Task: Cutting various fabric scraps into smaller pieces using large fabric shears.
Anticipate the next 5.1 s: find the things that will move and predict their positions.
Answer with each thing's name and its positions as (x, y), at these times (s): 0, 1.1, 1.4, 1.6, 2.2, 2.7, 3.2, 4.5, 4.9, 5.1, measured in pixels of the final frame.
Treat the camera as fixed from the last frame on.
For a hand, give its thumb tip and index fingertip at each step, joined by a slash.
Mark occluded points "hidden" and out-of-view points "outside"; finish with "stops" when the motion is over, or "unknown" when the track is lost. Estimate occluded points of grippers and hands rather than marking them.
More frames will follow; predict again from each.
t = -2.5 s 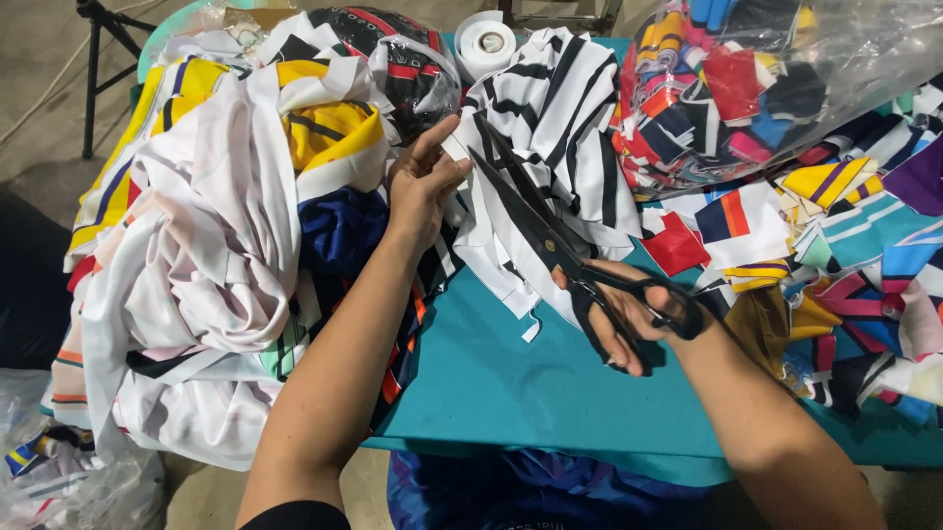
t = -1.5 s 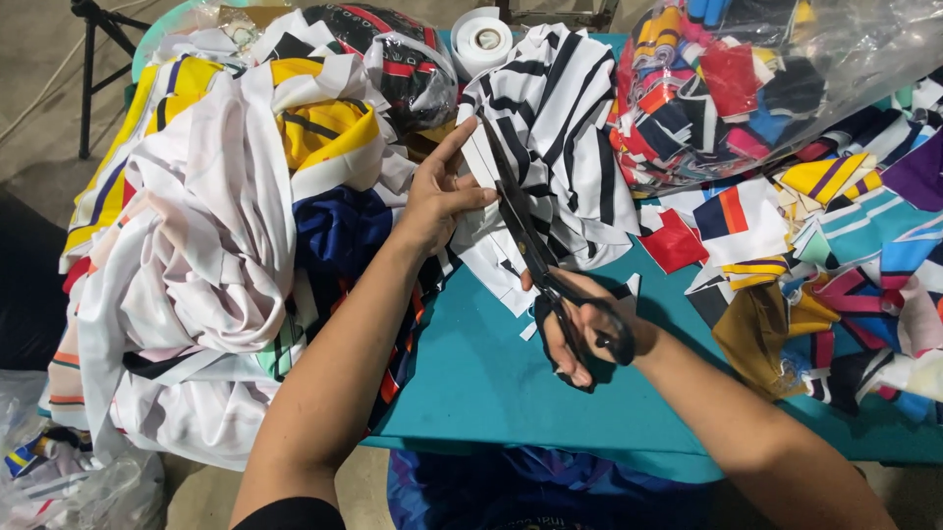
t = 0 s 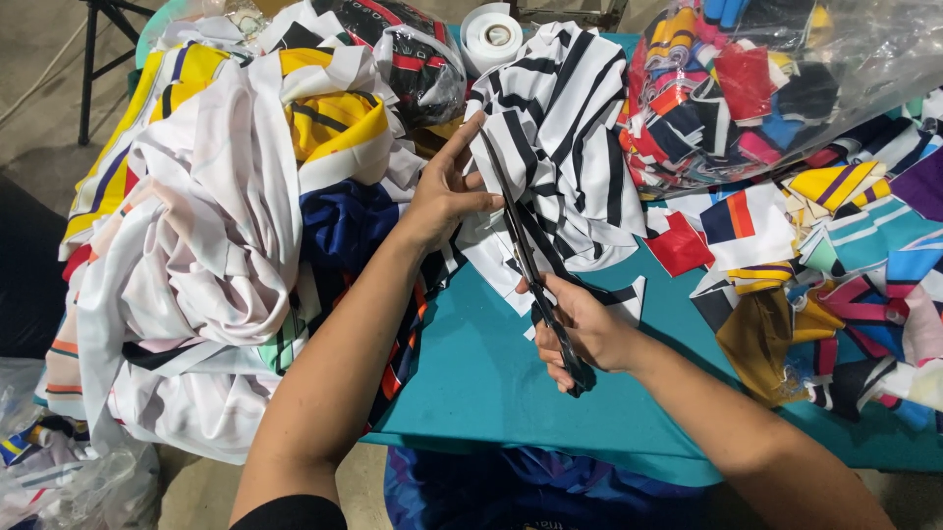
left hand: (498, 205)/(476, 116) (486, 183)/(471, 122) (493, 195)/(479, 117) (494, 200)/(479, 117) (492, 203)/(475, 117) (493, 201)/(474, 115) (483, 172)/(478, 114) (490, 199)/(483, 115) stops
right hand: (532, 341)/(511, 287) (545, 346)/(510, 287) (556, 349)/(517, 288) (557, 350)/(517, 290) (550, 344)/(518, 290) (541, 347)/(517, 288) (539, 347)/(514, 289) (558, 353)/(518, 291) (559, 352)/(517, 291) (560, 344)/(518, 290)

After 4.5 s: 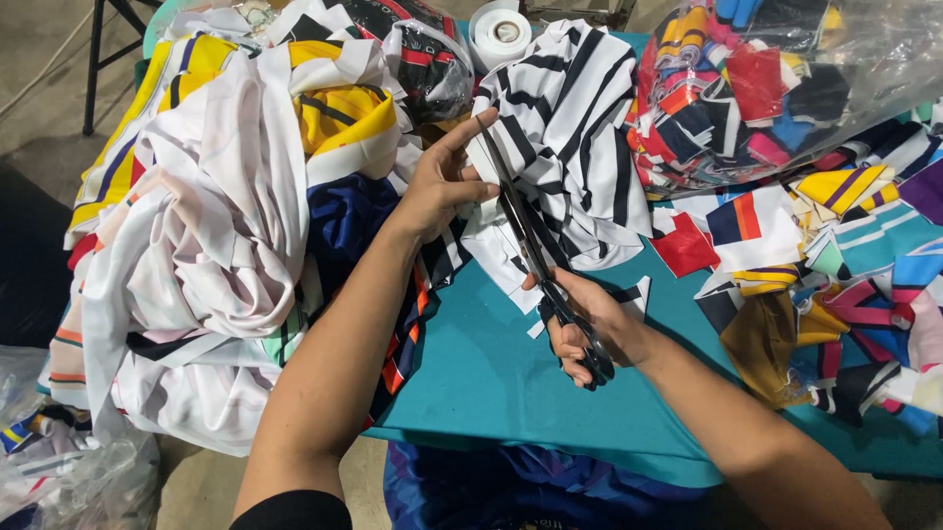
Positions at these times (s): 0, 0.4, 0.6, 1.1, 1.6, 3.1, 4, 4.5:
left hand: (496, 196)/(490, 113) (492, 195)/(481, 110) (494, 197)/(484, 110) (492, 198)/(481, 110) (478, 141)/(471, 101) (495, 199)/(474, 105) (482, 162)/(479, 107) (483, 185)/(474, 115)
right hand: (561, 352)/(522, 289) (563, 351)/(521, 289) (564, 343)/(522, 288) (553, 343)/(522, 287) (548, 340)/(522, 279) (554, 338)/(524, 277) (544, 313)/(524, 293) (567, 341)/(528, 284)

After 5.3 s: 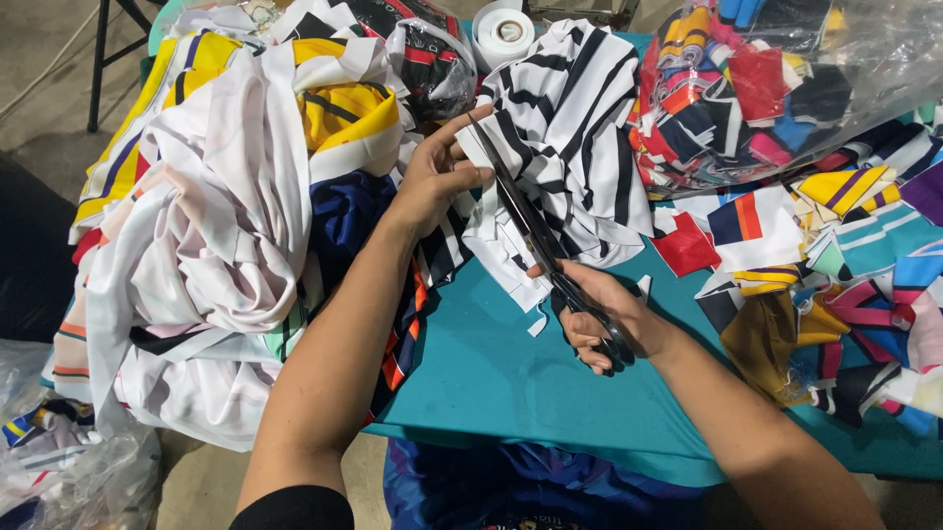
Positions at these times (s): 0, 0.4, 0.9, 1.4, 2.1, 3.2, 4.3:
large black fabric shears: (545, 258) (546, 256) (545, 255) (545, 255) (543, 257) (549, 252) (615, 171)
left hand: (493, 181)/(485, 107) (489, 178)/(481, 106) (489, 139)/(478, 102) (492, 170)/(477, 110) (495, 183)/(485, 102) (471, 157)/(471, 94) (540, 146)/(551, 110)
right hand: (569, 327)/(528, 273) (568, 319)/(531, 270) (562, 314)/(530, 266) (562, 314)/(529, 267) (561, 314)/(529, 266) (552, 329)/(537, 255) (577, 239)/(623, 192)

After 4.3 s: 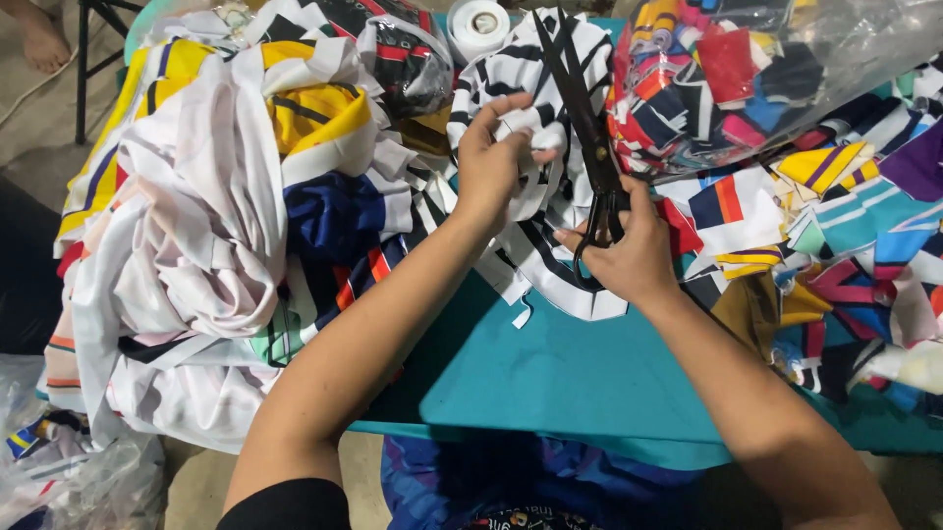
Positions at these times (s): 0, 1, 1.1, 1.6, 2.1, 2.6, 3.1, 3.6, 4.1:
large black fabric shears: (598, 159) (694, 156) (697, 155) (681, 159) (666, 162) (647, 161) stops
left hand: (520, 138)/(530, 100) (594, 191)/(639, 177) (575, 200)/(615, 206) (568, 301)/(592, 268) (594, 239)/(610, 227) (567, 241)/(585, 246) (569, 262)/(596, 247) (564, 248)/(589, 231) (566, 235)/(589, 221)
right hand: (563, 230)/(608, 180) (622, 205)/(679, 161) (627, 204)/(687, 157) (626, 208)/(684, 149) (615, 219)/(667, 161) (605, 226)/(644, 164) stops

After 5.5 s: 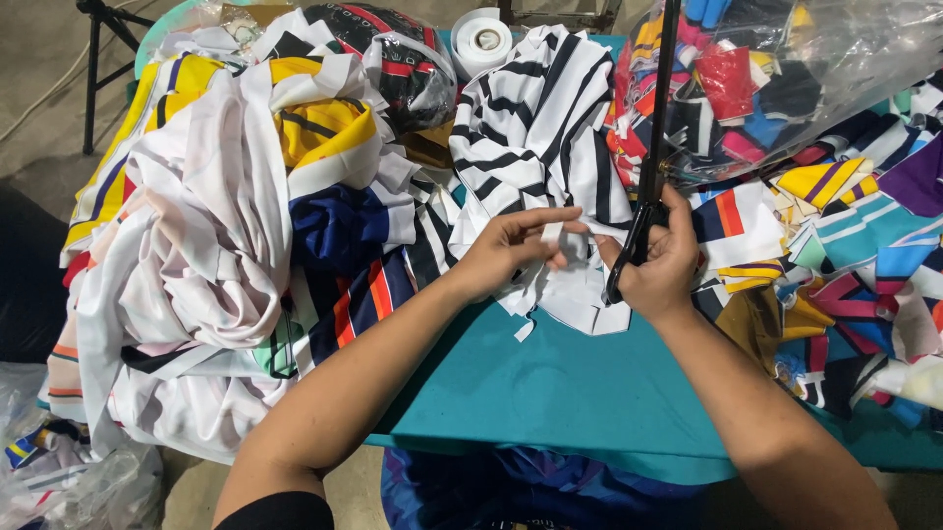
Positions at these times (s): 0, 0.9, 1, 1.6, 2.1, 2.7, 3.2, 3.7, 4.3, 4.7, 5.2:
large black fabric shears: (650, 177) (643, 175) (640, 174) (611, 191) (582, 209) (559, 251) (568, 263) (533, 267) (520, 273) stops
left hand: (556, 246)/(579, 205) (536, 214)/(555, 193) (529, 211)/(552, 195) (495, 164)/(499, 133) (480, 170)/(493, 144) (477, 163)/(469, 118) (475, 172)/(463, 121) (481, 186)/(471, 121) (483, 200)/(474, 129) (483, 203)/(473, 122) (482, 196)/(469, 121)
right hand: (598, 233)/(648, 179) (592, 233)/(641, 178) (596, 232)/(642, 178) (574, 261)/(609, 202) (586, 286)/(567, 223) (632, 309)/(547, 281) (664, 302)/(566, 299) (597, 306)/(518, 288) (561, 333)/(509, 300) (555, 336)/(500, 293) (557, 334)/(500, 300)

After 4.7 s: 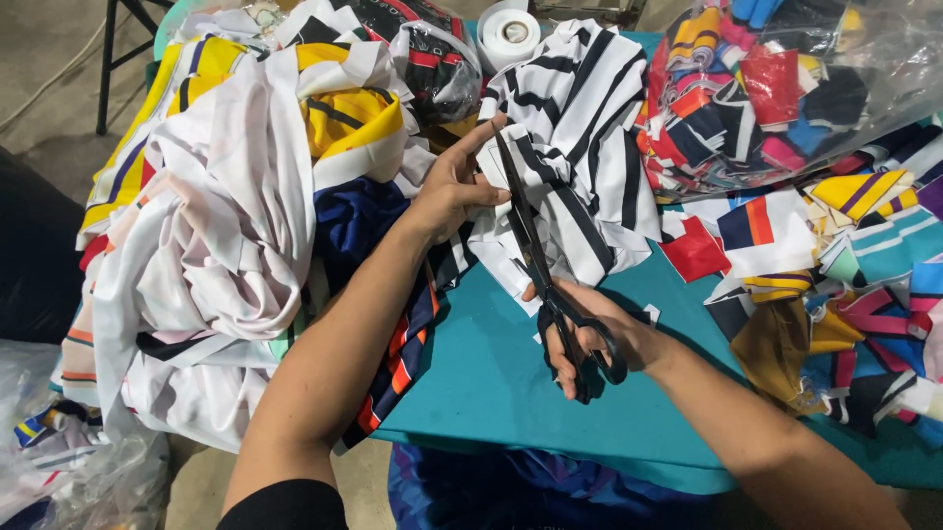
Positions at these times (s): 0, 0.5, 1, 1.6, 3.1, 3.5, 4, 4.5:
large black fabric shears: (539, 274) (540, 272) (540, 271) (541, 270) (542, 269) (551, 256) stops
left hand: (505, 200)/(498, 116) (505, 193)/(495, 116) (512, 168)/(505, 119) (503, 178)/(500, 125) (499, 186)/(499, 114) (505, 157)/(491, 119) (494, 146)/(467, 142) (509, 167)/(497, 162)
right hand: (578, 340)/(520, 293) (580, 337)/(520, 299) (586, 333)/(523, 297) (589, 332)/(524, 287) (584, 329)/(530, 296) (584, 313)/(532, 276) (583, 312)/(533, 279) (577, 310)/(530, 285)

